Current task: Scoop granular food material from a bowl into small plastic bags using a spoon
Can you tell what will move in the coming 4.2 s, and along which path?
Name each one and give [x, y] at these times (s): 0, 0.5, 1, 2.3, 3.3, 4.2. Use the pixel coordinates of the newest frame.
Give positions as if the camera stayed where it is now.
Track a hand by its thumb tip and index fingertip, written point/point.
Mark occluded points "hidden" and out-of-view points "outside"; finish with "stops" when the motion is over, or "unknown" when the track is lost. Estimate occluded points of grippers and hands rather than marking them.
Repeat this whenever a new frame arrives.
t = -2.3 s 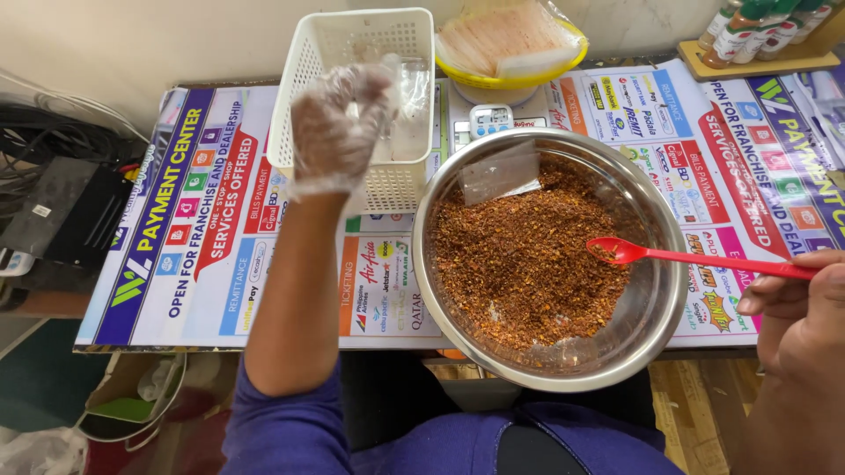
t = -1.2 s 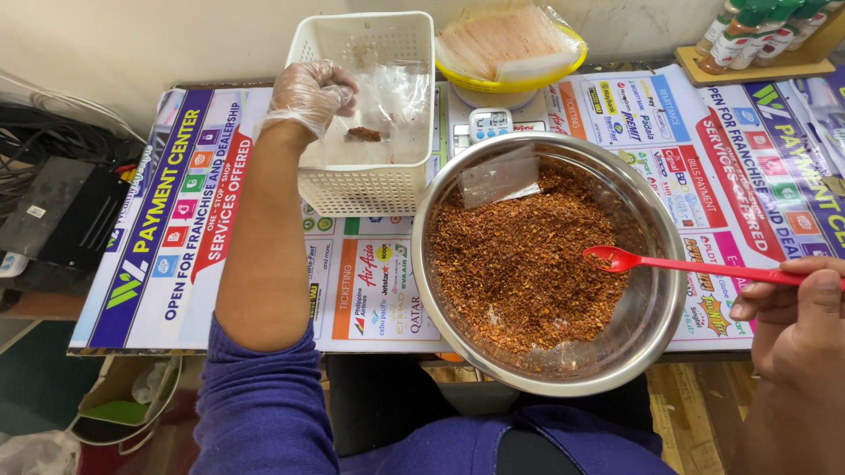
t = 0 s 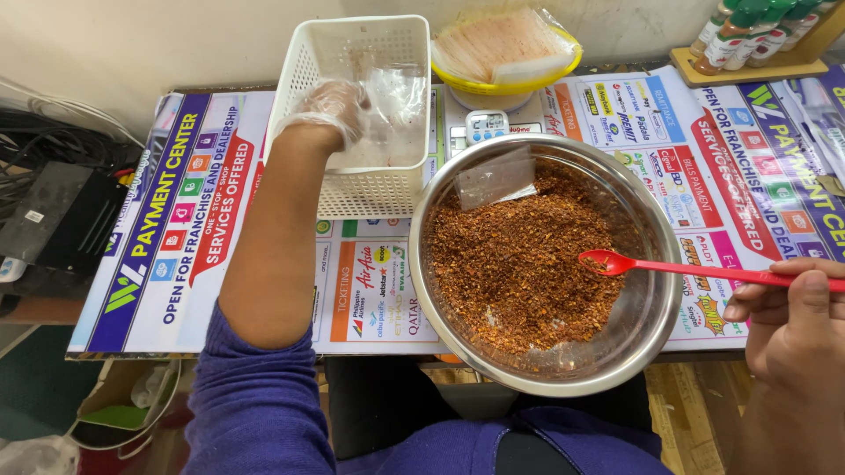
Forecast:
red long-handled plastic spoon: [700, 270] [704, 271] [723, 276] [709, 262] [693, 297] [652, 279]
small clear plastic bag: [367, 125] [359, 129] [350, 134] stops
small clear plastic bag: hidden hidden hidden [521, 237] [534, 261] [552, 261]
left hand: [360, 135]/[372, 124] [385, 112]/[396, 119] [481, 168]/[487, 135] [502, 249]/[524, 225] [521, 261]/[517, 260] [527, 263]/[558, 210]
right hand: [815, 268]/[782, 270] [816, 267]/[783, 271] [829, 276]/[797, 276] [808, 291]/[779, 278] [809, 323]/[770, 309] [734, 292]/[708, 281]

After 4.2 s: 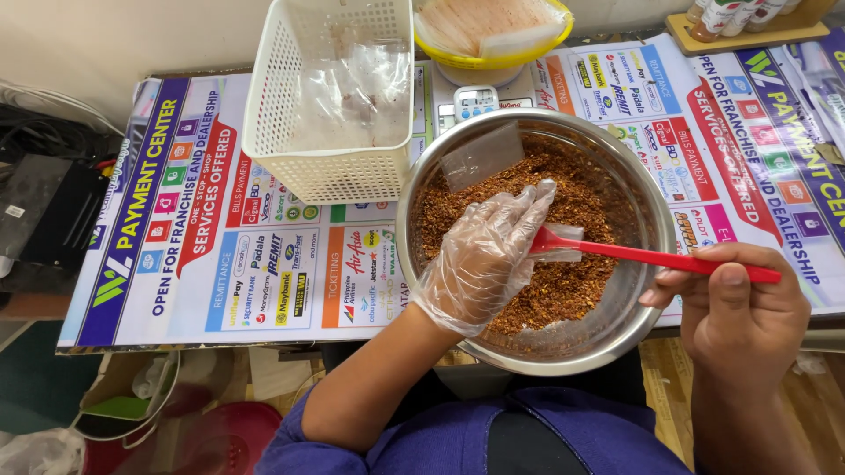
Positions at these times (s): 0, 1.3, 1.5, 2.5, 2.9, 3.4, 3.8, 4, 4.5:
red long-handled plastic spoon: [647, 257] [672, 235] [691, 232] [650, 240] [657, 244] [715, 215] [670, 241] [653, 243] [653, 256]
small clear plastic bag: [544, 241] [510, 232] [512, 233] [514, 234] [518, 232] [505, 228] [487, 209] [520, 252] [338, 99]
left hand: [519, 245]/[548, 189] [484, 255]/[501, 180] [482, 256]/[502, 181] [482, 250]/[502, 186] [488, 259]/[504, 185] [506, 276]/[525, 198] [489, 228]/[514, 189] [509, 256]/[515, 246] [327, 80]/[335, 75]
right hand: [730, 268]/[704, 257] [751, 229]/[735, 233] [785, 227]/[763, 233] [725, 240]/[702, 239] [740, 248]/[717, 248] outside/[809, 231] [758, 236]/[736, 240] [731, 236]/[712, 240] [732, 247]/[710, 252]

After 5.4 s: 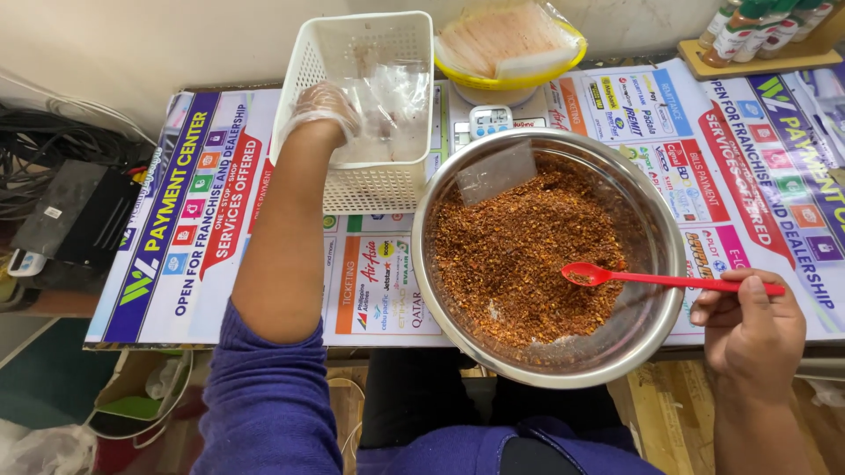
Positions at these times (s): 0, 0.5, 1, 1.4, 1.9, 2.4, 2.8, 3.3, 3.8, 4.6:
red long-handled plastic spoon: [671, 281] [669, 284] [661, 281] [671, 285] [686, 284] [638, 211] [643, 221] [635, 234] [612, 238] [665, 244]
small clear plastic bag: hidden hidden hidden hidden [512, 160] [518, 216] [512, 229] [512, 232] [527, 238] [505, 218]
left hand: [349, 107]/[348, 110] [346, 122]/[349, 112] [438, 116]/[447, 103] [482, 167]/[489, 157] [487, 151]/[487, 147] [496, 219]/[499, 200] [502, 225]/[491, 231] [502, 228]/[494, 233] [515, 258]/[513, 196] [507, 249]/[491, 216]
right hand: [753, 276]/[730, 279] [747, 276]/[726, 281] [740, 273]/[721, 277] [752, 279]/[733, 281] [769, 286]/[749, 284] [710, 225]/[691, 220] [748, 235]/[716, 229] [738, 228]/[703, 234] [696, 234]/[670, 233] [728, 239]/[707, 248]

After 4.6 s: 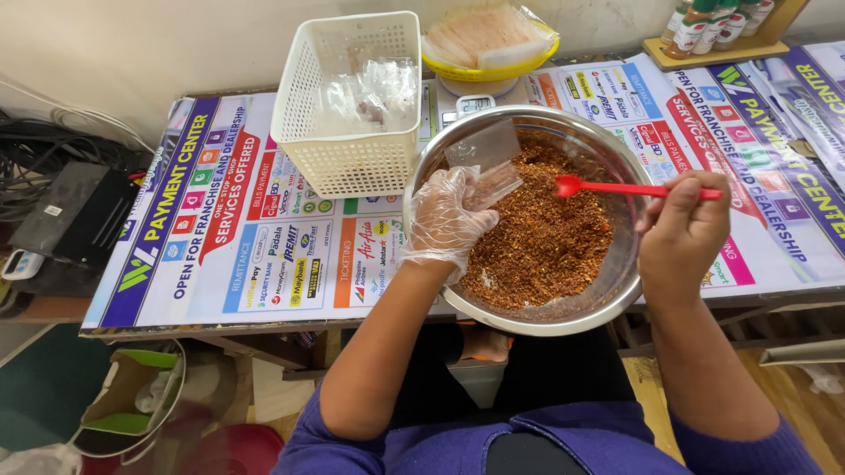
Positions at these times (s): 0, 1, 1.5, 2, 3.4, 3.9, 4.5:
red long-handled plastic spoon: [636, 190] [606, 196] [601, 193] [601, 192] [622, 182] stops
small clear plastic bag: [490, 186] [495, 199] [495, 198] [494, 197] [451, 165] [335, 124] [325, 115]
left hand: [494, 216]/[477, 185] [491, 231]/[478, 202] [495, 229]/[483, 192] [493, 227]/[480, 201] [439, 162]/[441, 153] [313, 106]/[314, 98] [302, 98]/[296, 90]
right hand: [691, 177]/[673, 189] [683, 183]/[664, 190] [664, 191]/[650, 194] [666, 189]/[652, 192] [699, 178]/[681, 183] stops

